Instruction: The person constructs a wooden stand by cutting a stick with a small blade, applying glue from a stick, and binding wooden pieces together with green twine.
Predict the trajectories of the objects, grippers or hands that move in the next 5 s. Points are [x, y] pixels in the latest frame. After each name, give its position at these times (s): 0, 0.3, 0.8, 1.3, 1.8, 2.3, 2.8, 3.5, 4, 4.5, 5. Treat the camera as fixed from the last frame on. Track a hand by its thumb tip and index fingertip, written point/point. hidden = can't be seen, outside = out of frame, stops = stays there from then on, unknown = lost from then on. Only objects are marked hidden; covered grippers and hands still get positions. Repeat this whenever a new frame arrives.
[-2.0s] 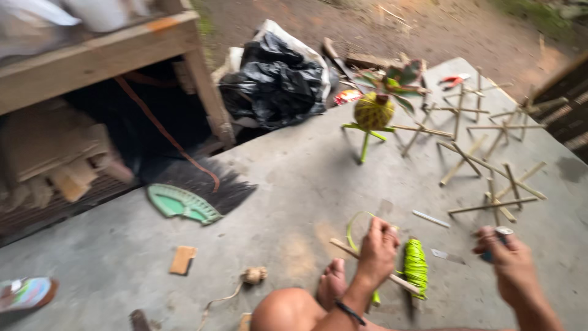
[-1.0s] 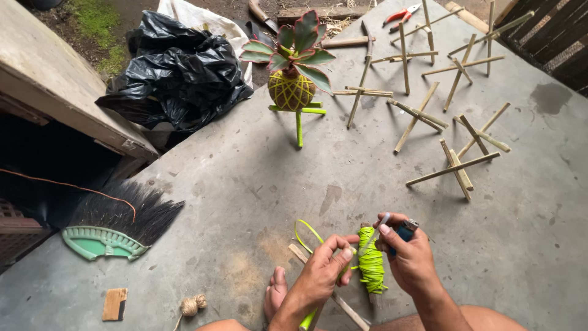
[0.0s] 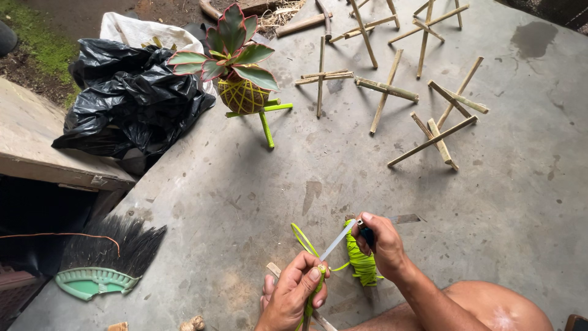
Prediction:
wooden stick stand partly wrapped in green twine: [309, 303] [311, 302] [311, 300] [311, 295] [311, 292] [311, 291] [311, 291] [311, 286] [317, 292] [322, 298] [322, 293]
blue lighter: [367, 234] [363, 234] [364, 233] [363, 234] [363, 234] [363, 234] [362, 234] [371, 242] [345, 252] [388, 226] [402, 237]
translucent glue stick: [337, 240] [344, 237] [349, 233] [352, 227] [354, 225] [355, 224] [355, 224] [341, 218] [347, 218] [382, 205] [393, 217]
green twine strand: [303, 239] [305, 239] [307, 236] [310, 234] [310, 231] [310, 231] [310, 231] [294, 231] [291, 232] [293, 237] [292, 238]
left hand: [317, 269]/[323, 272] [318, 269]/[323, 271] [319, 266]/[323, 269] [321, 261]/[324, 266] [321, 258]/[324, 263] [321, 258]/[324, 262] [320, 258]/[324, 262] [316, 250]/[319, 254] [334, 259]/[333, 265] [349, 267]/[344, 271] [352, 275]/[344, 275]
right hand: [367, 216]/[356, 235] [366, 217]/[355, 236] [370, 218]/[357, 234] [368, 220]/[355, 234] [368, 221]/[355, 234] [369, 221]/[355, 235] [368, 221]/[355, 235] [352, 231]/[359, 221] [340, 244]/[332, 228] [364, 223]/[365, 217] [375, 237]/[373, 232]

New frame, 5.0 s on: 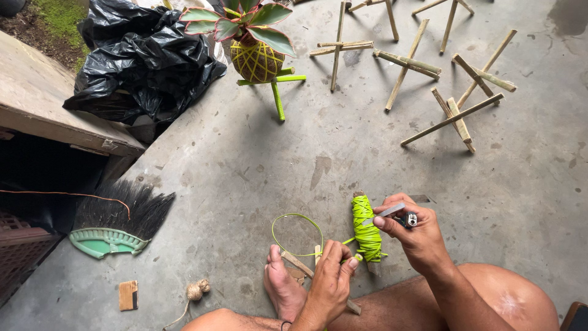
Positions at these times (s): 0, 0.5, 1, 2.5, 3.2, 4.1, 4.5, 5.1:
blue lighter: [408, 220] [395, 223] [388, 224] [373, 230] [368, 228] [391, 226] [387, 231] [410, 206]
translucent glue stick: [386, 213] [373, 219] [366, 224] [354, 228] [350, 227] [377, 209] [371, 217] [395, 190]
green twine strand: [289, 225] [284, 228] [288, 235] [291, 235] stops
left hand: [354, 260]/[345, 261] [349, 259]/[347, 257] [348, 262]/[345, 261] [347, 272]/[350, 262] [351, 268]/[348, 263] [342, 253]/[338, 254] stops
right hand: [378, 221]/[376, 216] [368, 227]/[367, 224] [363, 230]/[362, 229] [349, 237]/[351, 237] [344, 236]/[349, 238] [377, 208]/[372, 213] [372, 216]/[367, 223] [390, 205]/[394, 213]

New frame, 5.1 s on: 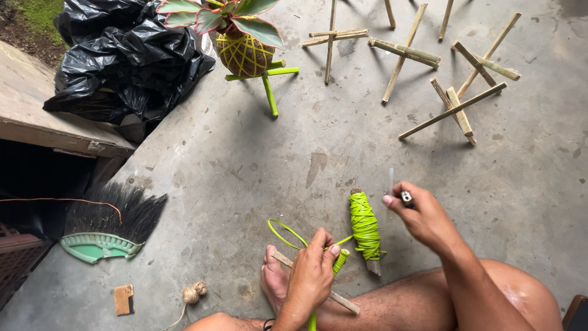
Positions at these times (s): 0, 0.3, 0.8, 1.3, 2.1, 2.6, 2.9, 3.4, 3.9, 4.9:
wooden stick stand partly wrapped in green twine: [318, 282] [319, 283] [319, 284] [318, 285] [331, 277] [335, 273] [334, 273] [334, 274] [328, 274] [326, 257]
blue lighter: [406, 199] [426, 186] [418, 183] [363, 255] [357, 254] [359, 252] [361, 251] [362, 250] [361, 249] [371, 259]
translucent glue stick: [391, 184] [419, 189] [406, 176] [411, 191] stops
green twine strand: [287, 233] [287, 233] [285, 235] [283, 234] [273, 242] [273, 246] [277, 239] [277, 242] [276, 247] [277, 225]
left hand: [336, 245]/[329, 247] [336, 245]/[331, 249] [337, 244]/[331, 246] [333, 241]/[328, 246] [323, 238]/[322, 243] [319, 235]/[319, 240] [322, 239]/[321, 241] [326, 240]/[324, 243] [327, 242]/[325, 246] [337, 257]/[333, 259]
right hand: [385, 198]/[390, 206] [410, 188]/[425, 193] [398, 185]/[420, 184] [341, 277]/[345, 257] [334, 257]/[340, 258] [337, 259]/[341, 252] [339, 260]/[342, 252] [341, 261]/[342, 252] [340, 260]/[342, 251] [353, 268]/[351, 256]

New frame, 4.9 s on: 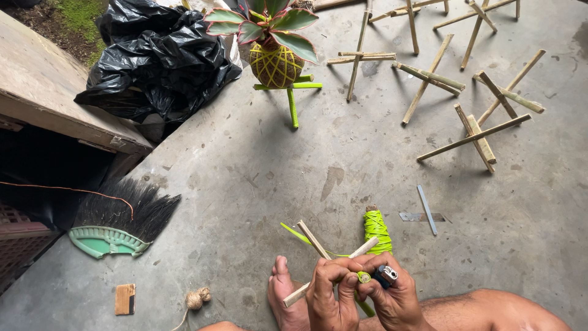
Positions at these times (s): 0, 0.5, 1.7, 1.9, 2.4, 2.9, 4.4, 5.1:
wooden stick stand partly wrapped in green twine: [340, 269] [339, 269] [339, 271] [339, 271] [339, 274] [339, 275] [327, 293] [325, 299]
blue lighter: [384, 276] [385, 277] [383, 272] [384, 272] [381, 265] [372, 259] [376, 247] [377, 245]
green twine strand: [295, 233] [296, 241] [298, 243] [299, 243] [299, 245] [291, 244] [294, 275] [292, 279]
left hand: [353, 270]/[349, 272] [353, 270]/[347, 272] [355, 267]/[350, 269] [356, 269]/[351, 271] [353, 262]/[349, 262] [354, 267]/[351, 257] [344, 254]/[343, 252] [352, 256]/[349, 257]
right hand: [366, 283]/[363, 272] [367, 289]/[362, 271] [364, 279]/[364, 272] [363, 281]/[366, 275] [365, 276]/[365, 269] [364, 271]/[363, 267] [355, 256]/[363, 254] [420, 211]/[432, 199]

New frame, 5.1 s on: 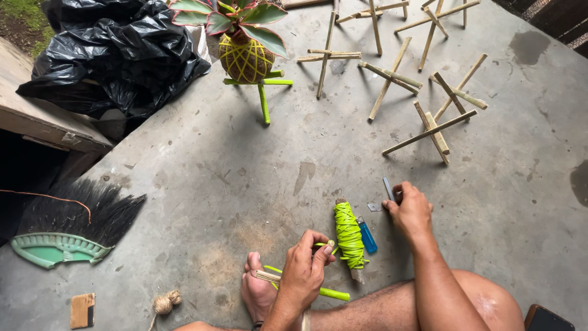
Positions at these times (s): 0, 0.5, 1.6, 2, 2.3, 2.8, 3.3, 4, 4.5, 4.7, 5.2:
wooden stick stand partly wrapped in green twine: [305, 285] [306, 285] [318, 284] stops
small metal blade: [375, 207] [375, 207] [356, 256] [353, 257] stops
right hand: [387, 201]/[397, 190] [412, 198]/[417, 188] [354, 249]/[352, 243] [349, 254]/[351, 244] [349, 252]/[348, 244] [349, 254]/[347, 244] stops

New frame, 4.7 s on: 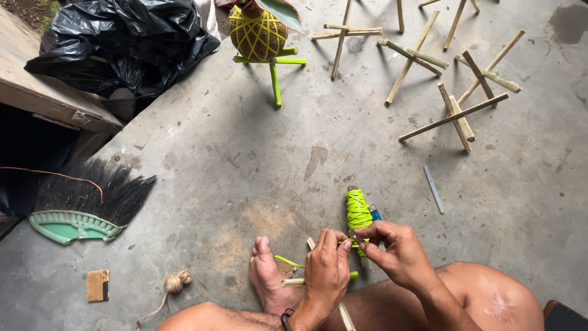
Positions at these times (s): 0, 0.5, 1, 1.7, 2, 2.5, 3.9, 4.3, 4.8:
wooden stick stand partly wrapped in green twine: [327, 278] [326, 279] [328, 277] [327, 276] [327, 277] [321, 278] [356, 230] [339, 221] [334, 219]
small metal blade: [364, 246] [364, 247] [371, 247] [408, 213] stops
green twine strand: [288, 262] [287, 261] [288, 261] [284, 260] [284, 261] [280, 260] [309, 287] [312, 275] [310, 268]
left hand: [346, 240]/[343, 240] [345, 238]/[342, 240] [340, 236]/[338, 237] [330, 228]/[327, 234] [330, 231]/[327, 236] [318, 231]/[316, 235] [339, 261]/[340, 258] [318, 234]/[325, 226] [323, 236]/[321, 236]
right hand: [363, 244]/[357, 234] [360, 243]/[355, 234] [361, 238]/[359, 229] [356, 248]/[352, 234] [342, 248]/[341, 238] [331, 254]/[332, 245] [394, 205]/[397, 209] [404, 204]/[398, 198] [342, 236]/[339, 228]

